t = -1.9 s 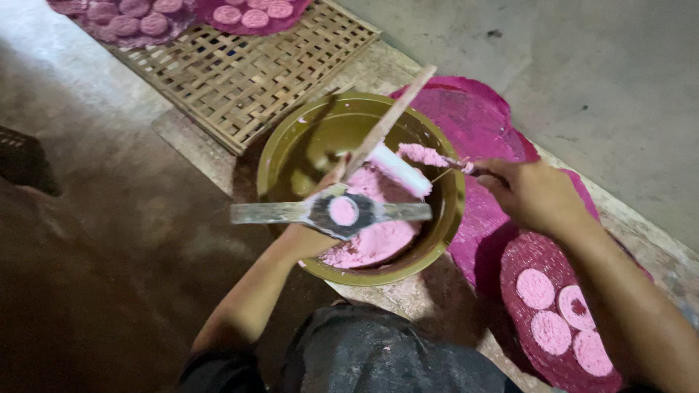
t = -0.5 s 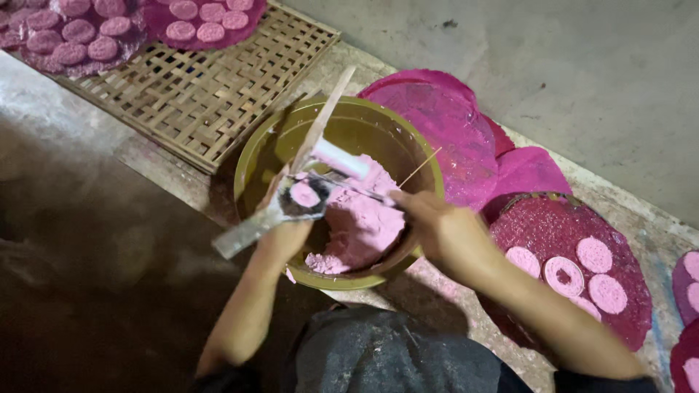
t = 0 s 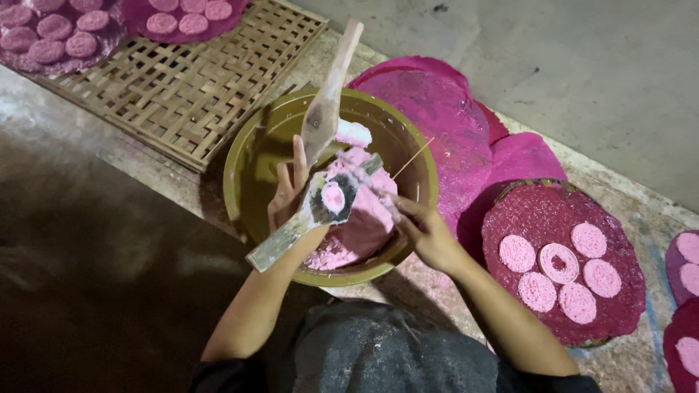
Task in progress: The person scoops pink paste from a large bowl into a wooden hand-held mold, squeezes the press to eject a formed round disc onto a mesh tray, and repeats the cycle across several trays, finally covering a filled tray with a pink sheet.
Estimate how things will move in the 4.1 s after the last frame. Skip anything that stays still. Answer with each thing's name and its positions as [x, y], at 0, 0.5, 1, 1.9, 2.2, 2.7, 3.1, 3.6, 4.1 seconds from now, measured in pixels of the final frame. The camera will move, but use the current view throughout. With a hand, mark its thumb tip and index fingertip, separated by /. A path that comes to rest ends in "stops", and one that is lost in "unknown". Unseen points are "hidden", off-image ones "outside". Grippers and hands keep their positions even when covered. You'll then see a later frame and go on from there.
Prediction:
wooden press mold with brass cylinder: [331, 199] [323, 183] [306, 181] [476, 297] [513, 302] [599, 297] [590, 257] [591, 258] [629, 273]
wooden press handle with white plunger: [321, 122] [323, 124] [307, 119] [563, 344] [597, 311] [647, 300] [625, 256] [632, 266] [676, 300]
paste-covered knife: [377, 189] [362, 233] [395, 219] [312, 230] stops
left hand: [335, 199]/[292, 144] [334, 187]/[285, 139] [319, 176]/[298, 146] [489, 335]/[502, 287] [528, 342]/[548, 287] [605, 195]/[646, 206] [566, 175]/[582, 184] [569, 173]/[604, 186] [521, 260]/[535, 247]
right hand: [396, 218]/[388, 198] [379, 247]/[365, 225] [413, 233]/[394, 222] [560, 346]/[570, 323] [596, 334]/[616, 273] [656, 347]/[614, 360] [650, 287]/[606, 317] [650, 298]/[614, 319] [686, 340]/[631, 308]

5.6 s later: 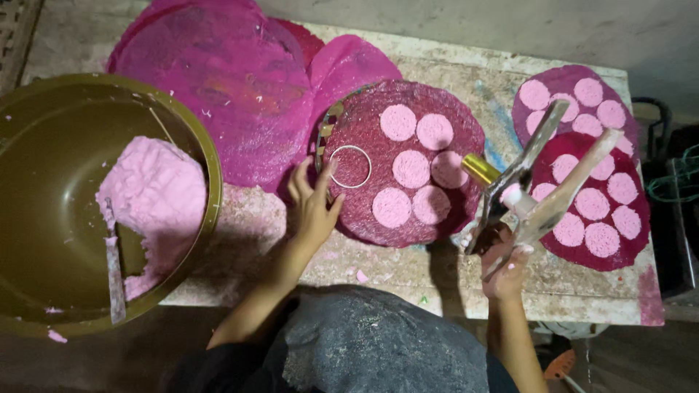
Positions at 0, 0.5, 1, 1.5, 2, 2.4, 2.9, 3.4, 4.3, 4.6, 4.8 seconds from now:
wooden press mold with brass cylinder: [502, 193] [493, 200] [393, 211] [372, 165] [386, 157] [368, 167] [387, 160] [424, 144] [516, 204] [346, 232] [296, 319]
wooden press handle with white plunger: [541, 218] [530, 227] [431, 197] [393, 147] [404, 143] [390, 152] [404, 143] [457, 161] [542, 223] [382, 266] [341, 335]
thin white ring: [349, 166] [368, 169] [371, 168] [371, 168] [371, 168] [371, 168] [371, 168] [372, 169] [363, 132] stops
left hand: [343, 196]/[331, 164] [366, 193]/[368, 188] [332, 116]/[387, 107] [307, 85]/[319, 97] [329, 84]/[338, 93] [313, 90]/[326, 100] [324, 79]/[339, 89] [363, 181]/[373, 136] [369, 158]/[362, 83] [364, 272]/[369, 249] [309, 327]/[318, 302]
right hand: [525, 251]/[505, 220] [516, 259]/[493, 229] [451, 217]/[432, 232] [420, 168]/[430, 197] [424, 160]/[429, 173] [407, 168]/[413, 199] [422, 162]/[426, 183] [463, 176]/[446, 183] [529, 260]/[513, 240] [423, 295]/[434, 252] [370, 318]/[368, 261]

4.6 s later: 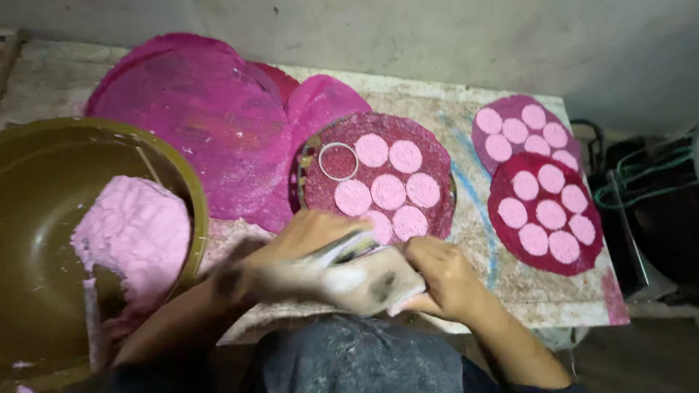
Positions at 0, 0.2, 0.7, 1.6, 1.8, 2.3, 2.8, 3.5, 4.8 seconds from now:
wooden press mold with brass cylinder: [333, 253] [291, 342] [141, 335] outside outside outside outside [83, 280] [25, 263]
wooden press handle with white plunger: [369, 284] [336, 351] [224, 379] outside outside outside outside [80, 219] outside
paste-covered knife: [92, 300] [92, 300] [92, 300] [92, 300] [92, 300] [115, 306] [138, 312] [85, 275] [71, 245]
left hand: [354, 290]/[356, 267] [304, 347]/[311, 323] [129, 336]/[143, 319] [0, 298]/outside outside outside outside [105, 280]/[62, 250] [50, 264]/outside
right hand: [409, 308]/[416, 266] [363, 332]/[357, 277] [235, 364]/[250, 342] [67, 265]/[52, 255] [126, 251]/[100, 235] [175, 242]/[174, 232] [187, 287]/[182, 292] [161, 261]/[165, 251] [125, 250]/[94, 235]

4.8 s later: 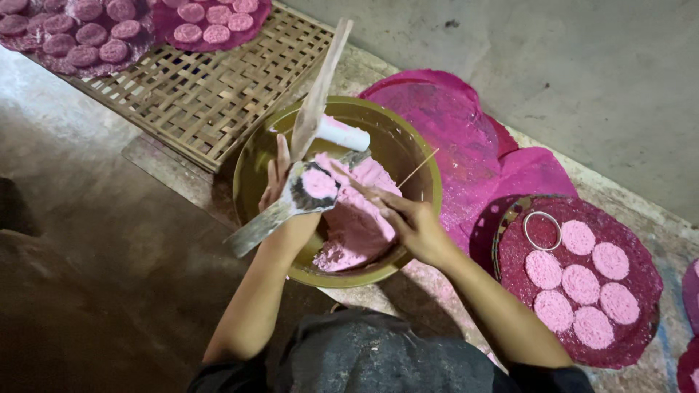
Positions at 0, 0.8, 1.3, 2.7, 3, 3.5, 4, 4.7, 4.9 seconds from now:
wooden press mold with brass cylinder: [315, 184] [295, 204] [385, 257] [663, 325] [623, 308] [571, 311] [584, 273] [551, 263] [547, 248]
wooden press handle with white plunger: [309, 120] [311, 161] [473, 197] outside outside [646, 314] [640, 267] [590, 259] [585, 248]
paste-covered knife: [366, 190] [344, 208] hidden [327, 218] stops
dark red round mesh sheet: [579, 281] [579, 281] [579, 281] [555, 275] [557, 271] [566, 262] stops
round woven bamboo tray: [573, 277] [573, 277] [573, 277] [548, 271] [547, 267] [557, 265] stops
left hand: [324, 193]/[310, 156] [300, 209]/[299, 194] [382, 289]/[391, 263] [527, 199]/[534, 192] [481, 248]/[475, 233] [546, 216]/[601, 213] [549, 196]/[571, 185] [515, 188]/[530, 191] [518, 172]/[535, 178]
right hand: [382, 211]/[372, 190] [370, 234]/[363, 209] [494, 240]/[446, 164] outside/[636, 359] outside/[617, 341] [646, 361]/[556, 359] [660, 306]/[604, 324] [609, 293]/[591, 324] [596, 284]/[580, 306]

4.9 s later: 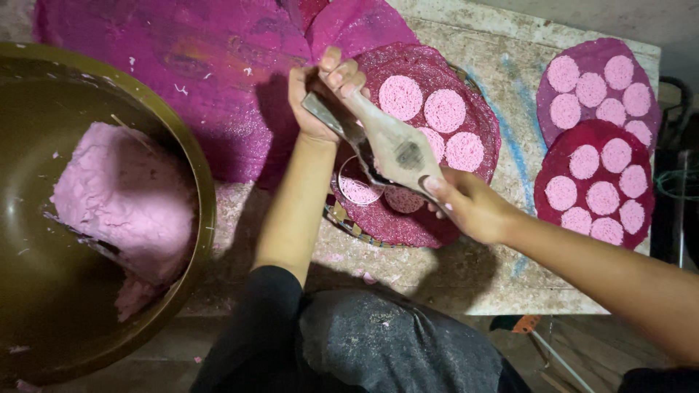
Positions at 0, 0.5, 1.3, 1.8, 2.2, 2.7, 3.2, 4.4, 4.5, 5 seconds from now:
wooden press mold with brass cylinder: [369, 164] [377, 176] [403, 161] [478, 175] [275, 83] [244, 122] stops
wooden press handle with white plunger: [402, 154] [408, 157] [449, 182] [522, 207] [237, 87] [203, 124] stops
thin white ring: [362, 181] [362, 181] [362, 181] [341, 184] [263, 262] [264, 267] stops
dark red round mesh sheet: [413, 146] [413, 146] [413, 146] [413, 146] [413, 146] [409, 151] [409, 150] [609, 254] [591, 248] [597, 245]
left hand: [301, 69]/[323, 71] [306, 86]/[325, 85] [350, 150]/[333, 115] [365, 202]/[319, 161] [291, 270]/[240, 233] [295, 244]/[286, 214] [355, 124]/[342, 86] [621, 194]/[623, 173] [591, 198]/[595, 180] [325, 204]/[311, 186]
right hand: [430, 180]/[427, 200] [434, 177]/[431, 208] [472, 229]/[432, 186] [507, 249]/[468, 213] [253, 146]/[288, 114] [446, 121]/[466, 105] [475, 195]/[492, 186] [667, 320]/[685, 316] [631, 321]/[652, 319] [506, 213]/[515, 201]

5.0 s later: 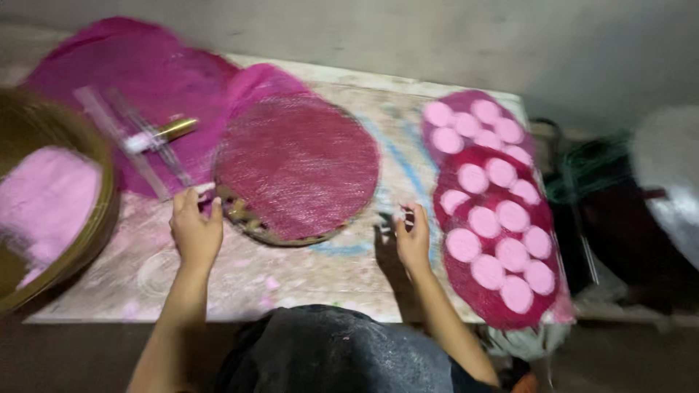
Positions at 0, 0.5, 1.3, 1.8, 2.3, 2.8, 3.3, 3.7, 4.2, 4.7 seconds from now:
wooden press mold with brass cylinder: [155, 136] [155, 136] [291, 107] [278, 180] [259, 184] [250, 168] [267, 167] [256, 163] [345, 156] [255, 204]
wooden press handle with white plunger: [124, 145] [124, 145] [307, 97] [285, 153] [270, 161] [262, 153] [274, 148] [266, 148] [353, 146] [277, 191]
thin white ring: [164, 273] [164, 273] [259, 181] [253, 180] [247, 178] [247, 178] [247, 178] [247, 178] [261, 182] [237, 137]
left hand: [217, 201]/[205, 187] [147, 267]/[120, 251] [251, 172]/[243, 167] [184, 99]/[208, 109] [183, 119]/[203, 130] [172, 96]/[193, 113] [193, 98]/[208, 112] [174, 91]/[195, 101] [274, 212]/[265, 155] [256, 224]/[265, 157]
right hand: [397, 217]/[402, 205] [146, 192]/[166, 134] [304, 148]/[305, 148] [316, 166]/[328, 206] [287, 170]/[310, 199] [275, 164]/[290, 164] [290, 157]/[309, 168] [286, 159]/[302, 169] [360, 182]/[347, 190] [289, 226]/[310, 221]

